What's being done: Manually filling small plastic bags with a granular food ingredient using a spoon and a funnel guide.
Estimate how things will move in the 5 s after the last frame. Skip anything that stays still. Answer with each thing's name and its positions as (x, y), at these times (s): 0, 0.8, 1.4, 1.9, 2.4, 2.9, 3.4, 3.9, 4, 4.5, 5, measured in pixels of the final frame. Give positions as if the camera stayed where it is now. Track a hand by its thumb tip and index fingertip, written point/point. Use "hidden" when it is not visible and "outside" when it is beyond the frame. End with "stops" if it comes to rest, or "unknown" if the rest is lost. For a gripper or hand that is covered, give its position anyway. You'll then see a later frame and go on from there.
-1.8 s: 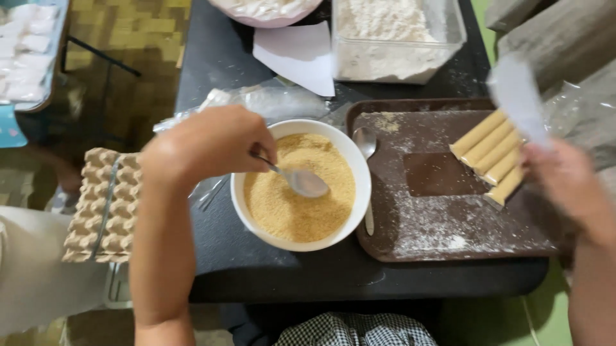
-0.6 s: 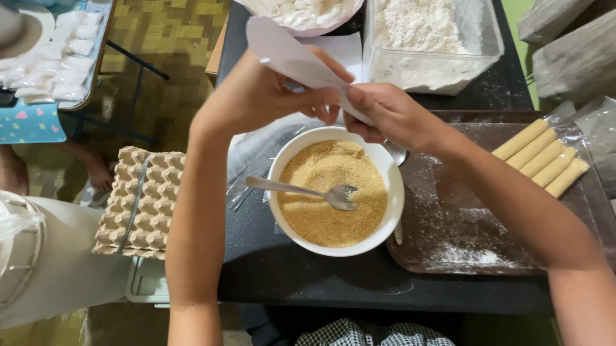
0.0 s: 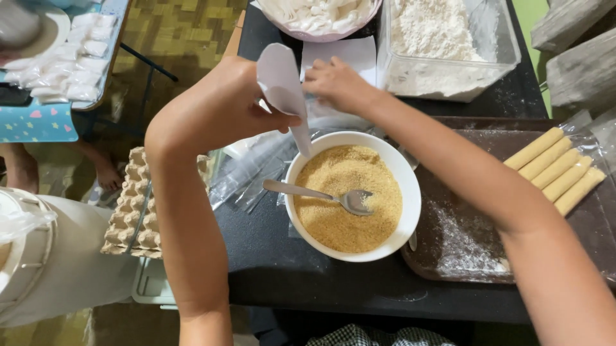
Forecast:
rolled white paper funnel: (287, 96) (317, 64) (422, 99) (420, 104) (359, 56) (393, 70) (399, 73) (398, 74) (385, 77) (384, 94) (401, 116)
small narrow clear plastic bag: hidden (383, 102) (461, 147) (483, 170) (481, 182) (502, 198) (483, 185) (482, 172) (484, 173) (495, 174) (480, 175)
left hand: (295, 125)/(296, 115) (332, 102)/(331, 87) (449, 132)/(461, 132) (437, 135)/(449, 140) (422, 85)/(417, 75) (444, 96)/(437, 92) (446, 101)/(442, 100) (446, 104)/(438, 92) (447, 108)/(439, 93) (457, 120)/(451, 108) (462, 141)/(465, 119)
right hand: (317, 100)/(304, 94) (359, 69)/(367, 68) (441, 144)/(454, 91) (478, 190)/(492, 190) (470, 161)/(468, 146) (471, 177)/(465, 154) (472, 175)/(466, 151) (474, 163)/(469, 142) (473, 156)/(470, 142) (481, 146)/(460, 128) (469, 149)/(454, 126)

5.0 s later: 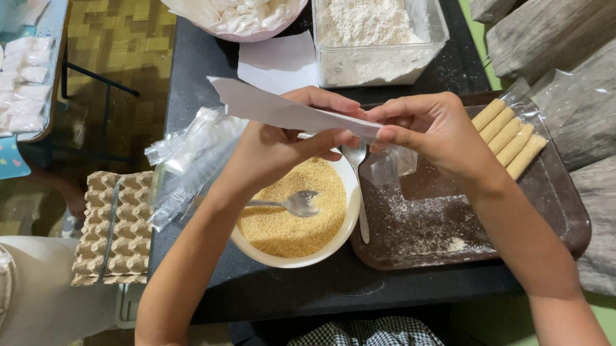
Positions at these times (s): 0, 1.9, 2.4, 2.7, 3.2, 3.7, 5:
metal spoon: (273, 204) (273, 204) (277, 208) (273, 191) (271, 179) (274, 195) (276, 187)
rolled white paper funnel: (298, 115) hidden hidden (367, 99) (331, 151) (323, 162) (322, 175)
small narrow clear plastic bag: (393, 163) hidden hidden hidden (426, 185) (432, 191) (421, 192)
left hand: (348, 137)/(355, 112) (282, 195)/(276, 187) (262, 199)/(264, 189) (255, 187)/(252, 188) (254, 180)/(249, 190) (263, 190)/(239, 199) (254, 186)/(254, 194)

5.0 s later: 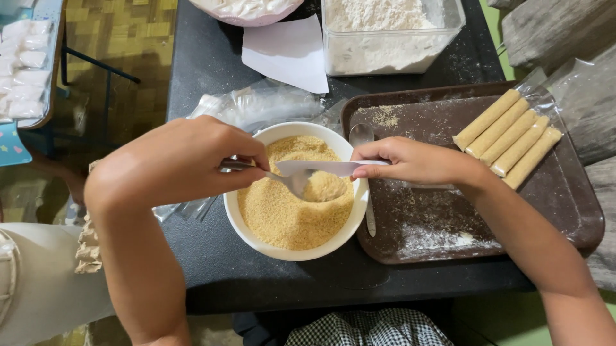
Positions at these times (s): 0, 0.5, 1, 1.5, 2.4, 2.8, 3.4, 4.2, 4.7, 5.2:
metal spoon: (280, 179) (287, 180) (287, 179) (290, 181) (282, 203) (279, 193) (278, 185) (269, 166) (270, 166) (268, 160)
rolled white paper funnel: (327, 167) (329, 172) (330, 171) (332, 174) (337, 159) (342, 154) (357, 156) (386, 114) (335, 145) (329, 149)
small narrow clear plastic bag: (431, 186) hidden hidden hidden hidden hidden hidden (435, 178) (446, 175) (456, 173)
left hand: (258, 178)/(257, 186) (268, 172)/(270, 185) (268, 171)/(274, 183) (270, 173)/(274, 189) (250, 194)/(268, 194) (258, 186)/(265, 194) (260, 180)/(262, 192) (254, 168)/(259, 169) (255, 169)/(262, 168) (251, 161)/(256, 166)
right hand: (356, 176)/(357, 185) (360, 181)/(373, 193) (361, 192)/(379, 188) (356, 193)/(378, 193) (359, 179)/(362, 190) (360, 178)/(352, 181) (368, 181)/(376, 187) (389, 154)/(393, 166) (356, 173)/(341, 161) (356, 185)/(342, 176)

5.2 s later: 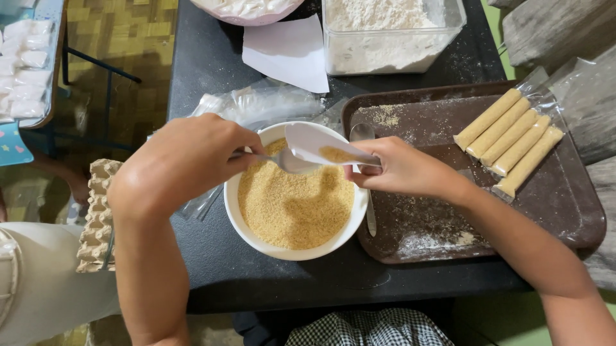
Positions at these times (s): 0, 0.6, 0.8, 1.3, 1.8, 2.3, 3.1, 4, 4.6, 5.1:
metal spoon: (268, 159) (281, 171) (277, 172) (275, 174) (277, 186) (281, 181) (283, 175) (280, 189) (268, 170) (268, 167)
rolled white paper funnel: (329, 148) (337, 144) (354, 139) (396, 113) (334, 146) (336, 170) (337, 169) (348, 142) (386, 137) (503, 70)
small narrow clear plastic bag: (456, 172) (441, 178) (435, 180) (422, 184) (447, 155) (442, 153) (443, 150) hidden hidden (435, 168)
left hand: (251, 160)/(256, 165) (262, 167)/(263, 174) (257, 169)/(251, 181) (254, 172)/(244, 186) (259, 188)/(264, 189) (257, 180)/(264, 183) (257, 173)/(266, 173) (260, 189)/(269, 188) (250, 172)/(253, 176) (250, 170)/(256, 170)
right hand: (356, 185)/(342, 176) (364, 172)/(347, 152) (361, 167)/(353, 163) (371, 166)/(393, 173) (353, 178)/(337, 159) (361, 194)/(363, 194) (359, 193)/(372, 195) (355, 178)/(373, 180) (366, 174)/(387, 175) (432, 128)/(452, 148)

